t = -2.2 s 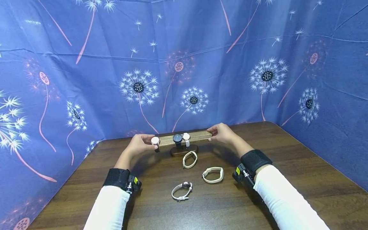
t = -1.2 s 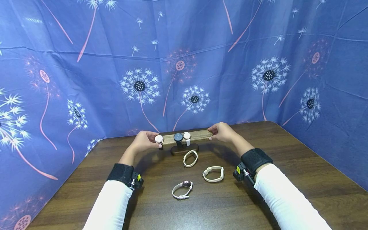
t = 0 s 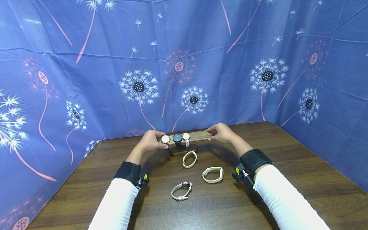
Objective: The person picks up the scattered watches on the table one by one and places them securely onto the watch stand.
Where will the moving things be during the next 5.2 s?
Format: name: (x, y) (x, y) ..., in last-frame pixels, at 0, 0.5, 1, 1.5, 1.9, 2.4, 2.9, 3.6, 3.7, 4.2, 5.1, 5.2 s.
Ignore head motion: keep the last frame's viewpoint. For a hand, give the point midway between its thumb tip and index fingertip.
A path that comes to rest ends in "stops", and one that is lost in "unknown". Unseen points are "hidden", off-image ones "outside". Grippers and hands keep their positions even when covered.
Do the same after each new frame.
cream watch with angular face: (213, 175) (213, 175) (213, 175) (213, 175) (213, 175) (213, 175) (213, 176) (203, 161) (201, 157) (201, 152) (195, 136) (196, 136)
left hand: (169, 142) (171, 142) (172, 142) (169, 139) (166, 138) (166, 145) (168, 148) (182, 151) (190, 155) (202, 160) (196, 144) (196, 145)
right hand: (212, 136) (212, 136) (212, 137) (213, 134) (216, 143) (217, 162) (218, 172) (209, 157) (206, 152) (204, 145) (196, 138) (197, 138)

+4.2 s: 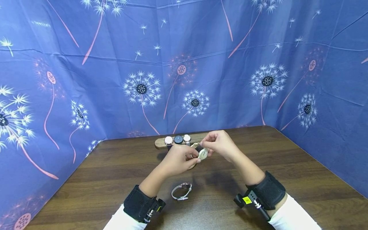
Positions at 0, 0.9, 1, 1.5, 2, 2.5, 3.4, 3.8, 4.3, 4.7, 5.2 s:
cream watch with angular face: (202, 153) (196, 137) (197, 137) (198, 138) (205, 134) (219, 130) (214, 136) (211, 136) (209, 137) (208, 137) (205, 137)
left hand: (203, 160) (197, 145) (197, 146) (199, 147) (191, 139) (163, 136) (157, 144) stops
right hand: (205, 146) (198, 139) (199, 138) (200, 139) (208, 134) (223, 130) (217, 137) (213, 136) (211, 137) (210, 137) (207, 138)

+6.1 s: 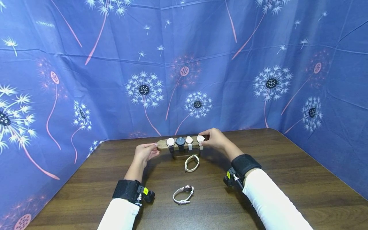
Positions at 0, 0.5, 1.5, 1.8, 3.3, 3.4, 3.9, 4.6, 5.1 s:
cream watch with angular face: (192, 164) (192, 164) (192, 164) (192, 164) (193, 164) (193, 164) (193, 163) (188, 139) (191, 139)
left hand: (160, 146) (159, 146) (156, 143) (163, 140) (195, 167) (194, 166) (194, 164) (188, 140) (192, 140)
right hand: (203, 141) (200, 141) (202, 139) (205, 143) (206, 155) (206, 155) (205, 154) (193, 141) (194, 141)

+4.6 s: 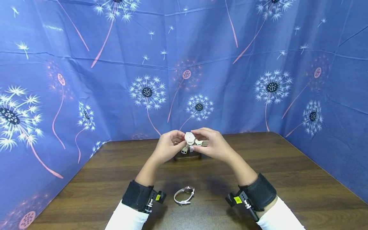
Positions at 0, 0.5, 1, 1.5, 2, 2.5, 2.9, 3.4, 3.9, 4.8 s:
cream watch with angular face: (189, 140) (193, 140) (194, 140) (192, 139) (195, 141) (193, 139) (178, 133) (155, 132) (155, 144) (160, 147)
left hand: (190, 141) (194, 141) (197, 140) (195, 139) (201, 142) (197, 139) (182, 134) (159, 132) (158, 145) (163, 147)
right hand: (194, 142) (196, 142) (198, 142) (198, 142) (200, 138) (200, 137) (208, 132) (223, 133) (223, 140) (219, 143)

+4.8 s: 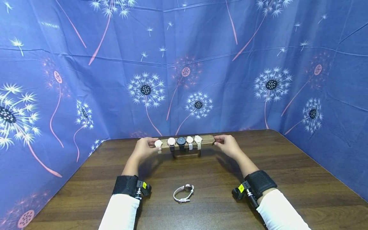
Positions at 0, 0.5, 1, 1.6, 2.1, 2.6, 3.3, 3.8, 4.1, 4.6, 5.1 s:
small watch with thin white strap: (184, 194) (184, 194) (184, 194) (184, 194) (184, 194) (184, 194) (183, 193) (187, 183) (191, 165) (193, 145) (195, 142)
left hand: (162, 145) (163, 145) (165, 145) (168, 144) (167, 144) (162, 139) (177, 143) (179, 146) (183, 142) (195, 138) (199, 141)
right hand: (218, 141) (219, 141) (218, 142) (218, 142) (217, 142) (206, 145) (188, 188) (193, 177) (196, 159) (201, 138) (202, 136)

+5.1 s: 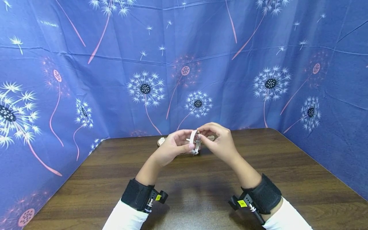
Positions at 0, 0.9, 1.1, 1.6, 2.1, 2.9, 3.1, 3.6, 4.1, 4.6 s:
small watch with thin white strap: (195, 141) (195, 140) (195, 140) (203, 134) (216, 131) (221, 135) (219, 136) (213, 137) (209, 138) (206, 138)
left hand: (199, 140) (199, 140) (199, 140) (192, 136) (168, 129) (160, 143) stops
right hand: (202, 135) (198, 138) (199, 138) (205, 133) (220, 128) (226, 133) (223, 134) (216, 136) (212, 137) (208, 138)

